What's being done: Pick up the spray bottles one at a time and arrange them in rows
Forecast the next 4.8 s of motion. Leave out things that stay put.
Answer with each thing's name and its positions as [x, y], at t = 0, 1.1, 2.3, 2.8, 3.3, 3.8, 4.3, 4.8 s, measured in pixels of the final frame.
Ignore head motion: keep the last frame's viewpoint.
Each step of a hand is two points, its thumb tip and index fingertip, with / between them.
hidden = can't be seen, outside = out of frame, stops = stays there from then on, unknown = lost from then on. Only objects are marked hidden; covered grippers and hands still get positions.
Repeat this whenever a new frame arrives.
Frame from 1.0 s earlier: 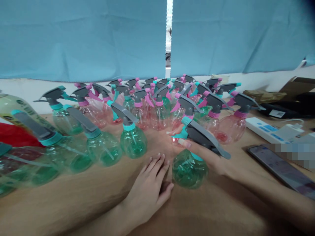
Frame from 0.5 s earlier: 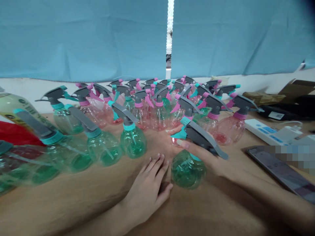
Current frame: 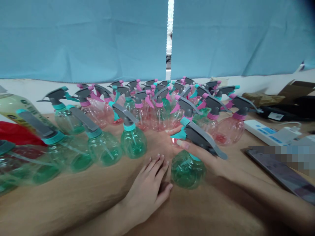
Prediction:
right hand: [178, 145]/[170, 134] [177, 146]/[172, 131] [178, 140]/[193, 148] [178, 143]/[182, 144] [176, 143]/[177, 142] [176, 143]/[173, 137] stops

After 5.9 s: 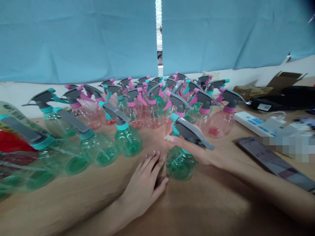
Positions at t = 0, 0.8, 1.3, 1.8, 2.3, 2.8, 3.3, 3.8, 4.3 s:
right hand: [168, 140]/[175, 142] [169, 139]/[170, 139] [170, 140]/[171, 139] [170, 140]/[166, 137] [172, 137]/[172, 139] [172, 138]/[188, 142] [171, 140]/[166, 128] [171, 148]/[181, 144] [187, 168]/[187, 139]

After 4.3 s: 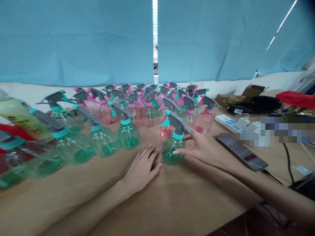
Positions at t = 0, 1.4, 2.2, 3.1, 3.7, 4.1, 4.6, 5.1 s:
green spray bottle with grey and teal head: [175, 142] [151, 128] [150, 126] stops
pink spray bottle with grey and pink head: [168, 122] [168, 122] [168, 122] [168, 122] [168, 122] [168, 122] [169, 122] [177, 149]
left hand: [160, 164]/[158, 151] [146, 172]/[149, 162] [146, 172]/[149, 161] [178, 172]/[184, 159] [190, 180]/[199, 171] [174, 176]/[182, 167] [165, 177]/[173, 170] [182, 169]/[167, 141]
right hand: [175, 151]/[176, 132] [147, 132]/[152, 120] [158, 133]/[159, 125] [158, 158]/[151, 150] [171, 145]/[169, 143] [173, 123]/[177, 114] [165, 121]/[171, 115] [174, 153]/[178, 141]

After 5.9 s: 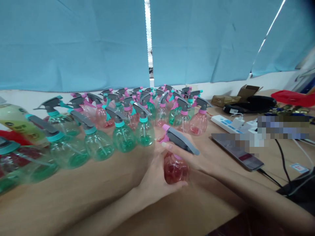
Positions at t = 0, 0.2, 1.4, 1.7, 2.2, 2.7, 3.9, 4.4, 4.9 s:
pink spray bottle with grey and pink head: [177, 162] [174, 154] [169, 142] [164, 140] [166, 141] stops
left hand: [187, 183]/[174, 146] [174, 178]/[167, 148] [159, 173]/[159, 155] [158, 173]/[160, 153] [159, 173]/[161, 156] stops
right hand: [164, 147]/[162, 145] [163, 138]/[164, 138] [160, 127]/[168, 133] [156, 128]/[157, 128] [159, 129]/[156, 126] [160, 131]/[157, 128] [160, 129]/[163, 131] [161, 129]/[168, 134] [159, 128]/[158, 126]

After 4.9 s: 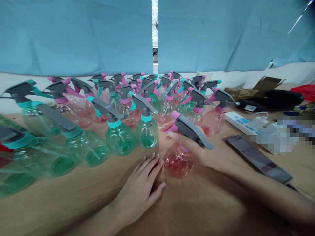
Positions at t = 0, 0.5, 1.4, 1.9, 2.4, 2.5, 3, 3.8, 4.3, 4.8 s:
right hand: [170, 135]/[167, 130] [171, 134]/[167, 130] [170, 138]/[165, 130] [172, 136]/[171, 134] [173, 133]/[187, 141] [173, 133]/[187, 141] [172, 135]/[173, 136] [172, 135]/[168, 133] [172, 136]/[167, 133] [173, 136]/[170, 133]

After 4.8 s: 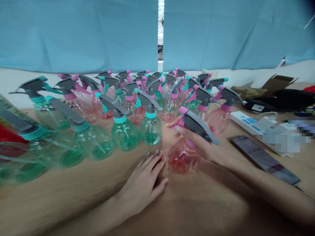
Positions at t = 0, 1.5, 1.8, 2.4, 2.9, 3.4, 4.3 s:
pink spray bottle with grey and pink head: [186, 147] [187, 146] [187, 146] [187, 146] [187, 146] [190, 147] [194, 150]
right hand: [178, 132]/[174, 129] [177, 129]/[174, 125] [178, 129]/[175, 125] [179, 130]/[174, 126] [179, 131]/[172, 126] [179, 128]/[181, 135] [186, 135]/[180, 126]

